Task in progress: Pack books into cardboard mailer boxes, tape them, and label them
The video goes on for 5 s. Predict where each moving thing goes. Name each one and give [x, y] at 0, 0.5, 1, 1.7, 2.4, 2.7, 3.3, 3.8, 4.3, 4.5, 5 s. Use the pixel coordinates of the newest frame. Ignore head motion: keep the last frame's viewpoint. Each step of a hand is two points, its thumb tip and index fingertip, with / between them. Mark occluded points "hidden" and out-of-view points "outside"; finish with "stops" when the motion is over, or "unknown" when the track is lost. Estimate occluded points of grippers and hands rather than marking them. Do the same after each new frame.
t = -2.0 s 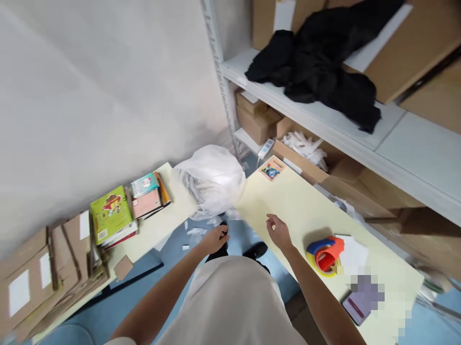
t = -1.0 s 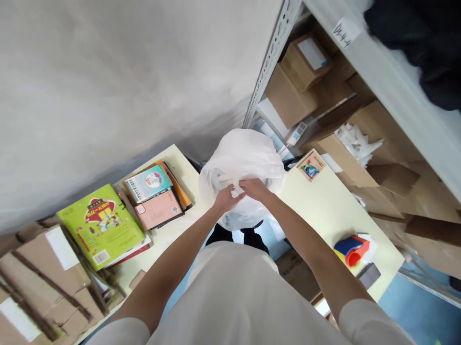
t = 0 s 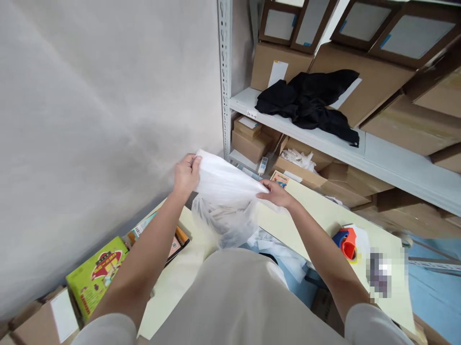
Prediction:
white foam wrapping sheet: [227, 182] [259, 194] [308, 204] [323, 227] [296, 221] [297, 220] [291, 217] stops
small peach picture book: [279, 180] [279, 180] [279, 180] [279, 180] [279, 180] [279, 180] [279, 180] [280, 183] [307, 212] [315, 235] [318, 240]
left hand: [200, 159]/[201, 161] [234, 190]/[230, 170] [296, 190]/[290, 184] [310, 198]/[299, 186] [272, 206]/[268, 202] [283, 216]/[286, 204] [284, 216]/[276, 202] [274, 187]/[273, 187] [293, 218]/[294, 214] [302, 238]/[304, 233] [307, 250]/[311, 241]
right hand: [256, 197]/[255, 186] [296, 210]/[295, 202] [334, 231]/[337, 231] [371, 243]/[341, 239] [331, 233]/[325, 229] [317, 235]/[320, 222] [304, 223]/[310, 215] unknown

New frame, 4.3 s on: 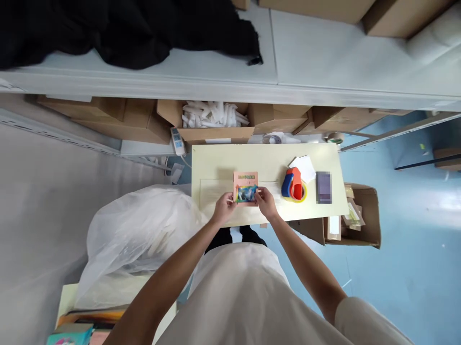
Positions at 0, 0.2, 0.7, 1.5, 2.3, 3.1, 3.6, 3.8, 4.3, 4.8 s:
white foam wrapping sheet: [227, 192] [227, 192] [227, 192] [243, 199] [258, 192] [259, 193] [263, 194] [256, 191] [250, 194] [247, 193]
small peach picture book: [246, 188] [263, 203] [268, 201] [268, 201] [270, 194] [261, 198] [264, 197] [257, 194] [251, 199] [248, 198]
left hand: [235, 203]/[235, 196] [253, 215]/[254, 205] [262, 219]/[263, 206] [263, 221]/[262, 208] [266, 202]/[266, 204] [254, 209]/[254, 197] [260, 204]/[260, 199] [253, 199]/[252, 198] [242, 210]/[240, 202] [248, 218]/[237, 207]
right hand: [254, 193]/[255, 191] [272, 207]/[271, 206] [279, 210]/[280, 202] [275, 209]/[277, 202] [266, 214]/[260, 202] [268, 210]/[270, 199] [264, 208]/[264, 201] [250, 209]/[251, 199] [259, 212]/[260, 203] [253, 216]/[255, 203]

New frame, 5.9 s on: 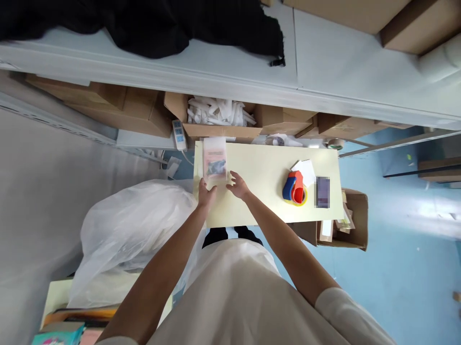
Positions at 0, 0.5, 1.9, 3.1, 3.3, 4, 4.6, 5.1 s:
cardboard mailer box with white labels: hidden hidden outside outside outside outside outside [351, 328]
left hand: [216, 186]/[203, 177] [219, 190]/[211, 182] outside outside outside outside outside [239, 261]/[224, 251]
right hand: [227, 186]/[229, 171] [255, 210]/[253, 202] [182, 325]/[178, 317] outside outside outside [267, 309]/[260, 285] [327, 235]/[320, 226]

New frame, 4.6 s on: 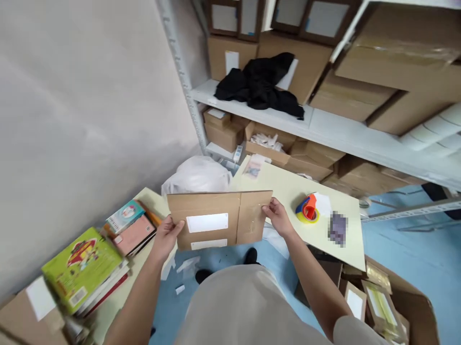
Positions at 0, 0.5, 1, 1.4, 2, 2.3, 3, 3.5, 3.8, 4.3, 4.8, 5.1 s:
cardboard mailer box with white labels: [218, 218] [295, 190] [286, 171] [280, 168] [285, 178] [288, 177] [285, 181] [281, 178] [280, 180] [276, 189] stops
left hand: [185, 220]/[183, 215] [257, 172]/[250, 175] [259, 162]/[249, 166] [258, 167]/[256, 166] [262, 173]/[259, 178] [270, 179]/[269, 174] [265, 181]/[264, 173] [263, 178]/[264, 168] [263, 175]/[265, 170] [261, 184]/[262, 178] [274, 200]/[276, 187] [274, 201]/[277, 187]
right hand: [262, 206]/[261, 202] [316, 205]/[314, 203] [309, 191]/[309, 186] [298, 186]/[304, 180] [306, 195]/[305, 188] [301, 192]/[300, 185] [300, 195]/[303, 187] [297, 192]/[298, 183] [293, 191]/[297, 182] [289, 200]/[293, 192] [304, 200]/[302, 201] [298, 201]/[299, 206]

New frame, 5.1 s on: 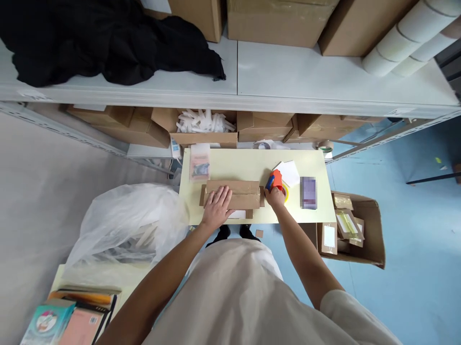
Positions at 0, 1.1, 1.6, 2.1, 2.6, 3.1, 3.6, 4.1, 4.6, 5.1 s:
cardboard mailer box with white labels: [232, 196] [231, 209] [231, 209] [231, 209] [233, 206] [236, 204] [243, 198] [247, 197] [242, 199] [249, 200]
orange and blue tape dispenser: [275, 184] [246, 195] [240, 198] [229, 205] [227, 208] [249, 203] [297, 193] [322, 192] [322, 197] [306, 205]
left hand: [234, 211]/[232, 192] [227, 189]/[233, 185] [229, 188]/[230, 191] [207, 195]/[208, 199] unknown
right hand: [263, 190]/[266, 192] [257, 183]/[267, 190] [255, 186]/[268, 191] [247, 190]/[260, 196] [249, 191]/[262, 198] [259, 189]/[272, 196] [286, 190]/[294, 196] [299, 193]/[307, 200] [271, 199]/[275, 198] [281, 208]/[282, 205]

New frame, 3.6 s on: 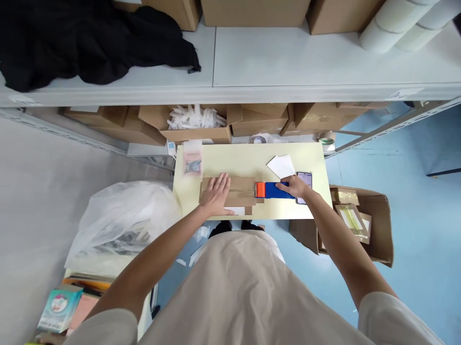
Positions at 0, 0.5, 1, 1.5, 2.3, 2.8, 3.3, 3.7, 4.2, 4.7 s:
orange and blue tape dispenser: [274, 190] [292, 194] [287, 193] [281, 195] stops
left hand: [234, 212]/[231, 179] [258, 208]/[260, 184] [260, 209]/[260, 194] [230, 199]/[225, 178] [203, 183]/[210, 179] [201, 202]/[204, 199] [198, 179]/[195, 171] [209, 193]/[202, 191] [218, 210]/[200, 184] [186, 177]/[181, 171]
right hand: [276, 186]/[285, 192] [290, 188]/[299, 195] [262, 195]/[266, 194] [273, 204]/[276, 200] [251, 187]/[252, 182] [258, 210]/[258, 201] [271, 191]/[271, 185] [252, 198]/[263, 196] [242, 211]/[261, 185] [244, 207]/[261, 183]

